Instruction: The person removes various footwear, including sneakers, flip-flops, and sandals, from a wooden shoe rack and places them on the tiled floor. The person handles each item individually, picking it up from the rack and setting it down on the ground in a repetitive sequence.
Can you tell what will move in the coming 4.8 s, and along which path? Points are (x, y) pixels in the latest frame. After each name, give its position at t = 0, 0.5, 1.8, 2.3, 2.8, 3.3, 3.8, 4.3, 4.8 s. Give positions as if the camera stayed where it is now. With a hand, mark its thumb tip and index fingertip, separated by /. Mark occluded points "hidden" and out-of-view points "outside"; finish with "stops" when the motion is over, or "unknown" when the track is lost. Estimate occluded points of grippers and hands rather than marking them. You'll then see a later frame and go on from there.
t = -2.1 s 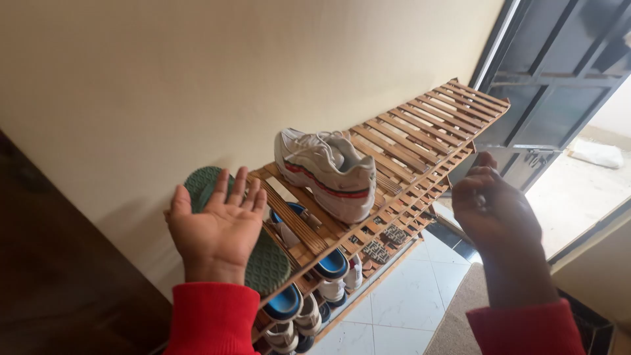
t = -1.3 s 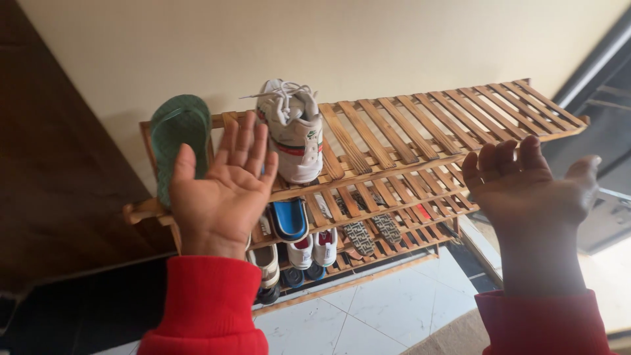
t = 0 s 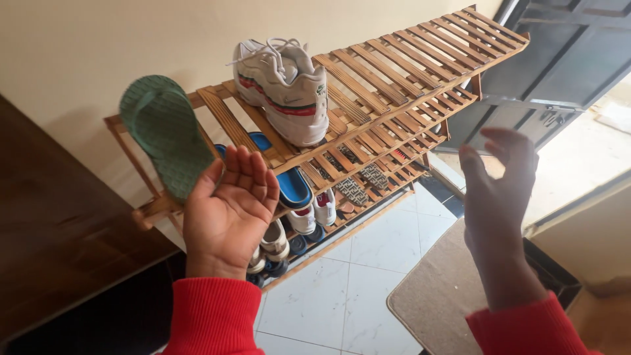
white sneaker with red insole and teal sole stripe: (324, 207) (324, 207) (411, 216) (529, 215) (552, 185) (528, 198) (529, 187) (529, 202) (528, 198)
left hand: (219, 161)/(229, 153) (313, 195)/(331, 189) (366, 198)/(376, 192) (524, 187)/(473, 156) (558, 185)/(526, 119) (543, 171)/(490, 134) (576, 161)/(567, 140) (537, 185)/(511, 166) (538, 156)/(516, 158)
right hand: (464, 154)/(483, 138) (412, 195)/(418, 191) (430, 244)/(438, 235) (582, 289)/(595, 258) (608, 256)/(622, 206) (599, 260)/(589, 208) (602, 249)/(603, 204) (604, 249)/(614, 225) (615, 249)/(623, 213)

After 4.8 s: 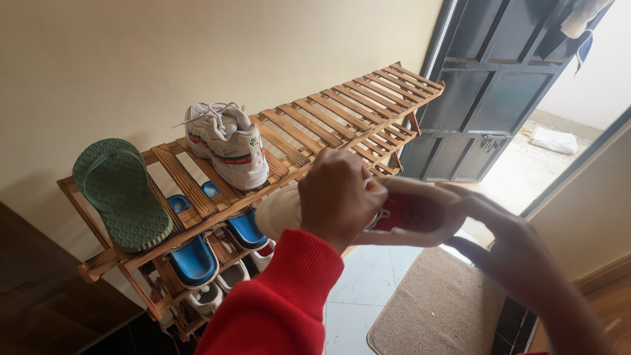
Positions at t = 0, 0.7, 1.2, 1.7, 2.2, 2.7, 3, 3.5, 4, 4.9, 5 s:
white sneaker with red insole and teal sole stripe: (380, 212) (400, 229) (387, 261) hidden hidden hidden hidden hidden hidden hidden hidden
left hand: (374, 182)/(361, 184) (314, 154)/(321, 136) (172, 130)/(240, 141) (157, 237)/(243, 253) outside unknown
right hand: (442, 241)/(443, 214) (441, 243)/(468, 191) (405, 312)/(499, 296) unknown

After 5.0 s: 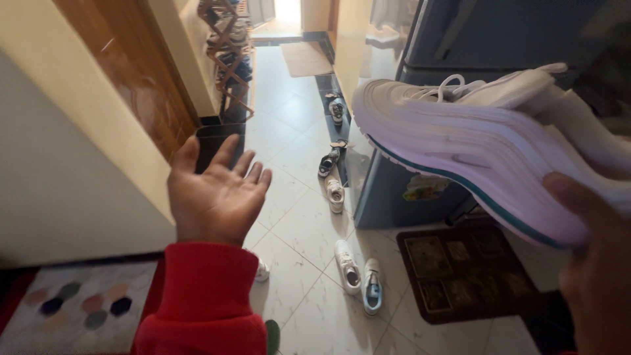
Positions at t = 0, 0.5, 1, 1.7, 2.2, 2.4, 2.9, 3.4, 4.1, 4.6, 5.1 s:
white sneaker with red insole and teal sole stripe: (493, 146) (621, 283) outside outside (395, 304) (382, 303) (403, 325) (391, 323) stops
left hand: (189, 138)/(236, 136) outside unknown
right hand: (568, 216)/(557, 191) outside outside outside (411, 322)/(425, 314) (392, 317)/(413, 313) (408, 331)/(428, 335) (392, 335)/(413, 330) (394, 345)/(403, 339) (403, 341)/(403, 342) (409, 339)/(416, 345)

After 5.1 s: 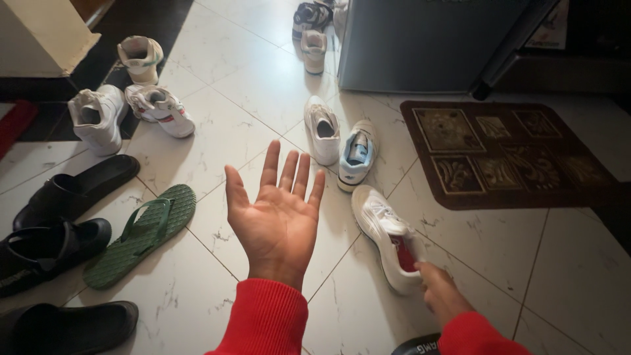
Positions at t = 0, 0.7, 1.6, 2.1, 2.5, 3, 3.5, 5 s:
left hand: (227, 170)/(278, 142) (162, 179)/(216, 168) unknown
right hand: (419, 259)/(430, 270) (470, 137)/(427, 138) unknown

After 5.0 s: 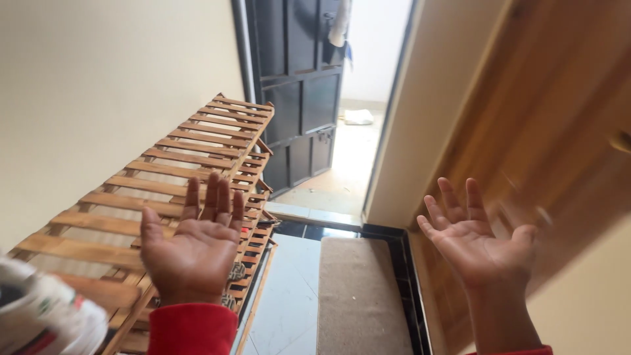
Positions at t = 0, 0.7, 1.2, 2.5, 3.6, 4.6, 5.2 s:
left hand: (143, 208)/(193, 182) (236, 126)/(254, 119) (252, 117)/(256, 114) (175, 148)/(188, 125) unknown
right hand: (531, 229)/(467, 179) (399, 105)/(369, 92) (375, 81)/(352, 73) (308, 92)/(282, 93) (296, 172)/(237, 184) outside outside

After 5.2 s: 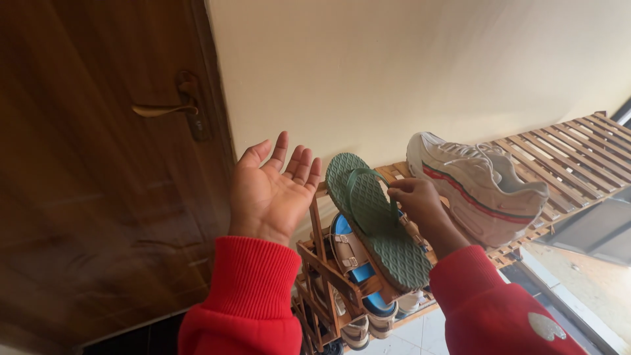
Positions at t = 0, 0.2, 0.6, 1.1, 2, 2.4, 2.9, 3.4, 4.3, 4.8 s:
green flip-flop: (377, 221) (382, 227) (386, 193) (471, 328) hidden hidden hidden hidden hidden hidden
left hand: (268, 141)/(286, 134) (271, 143)/(287, 136) (292, 107)/(307, 102) (316, 132)/(339, 131) outside outside outside unknown
right hand: (390, 191)/(391, 187) (393, 197)/(396, 197) (410, 174)/(404, 178) outside unknown

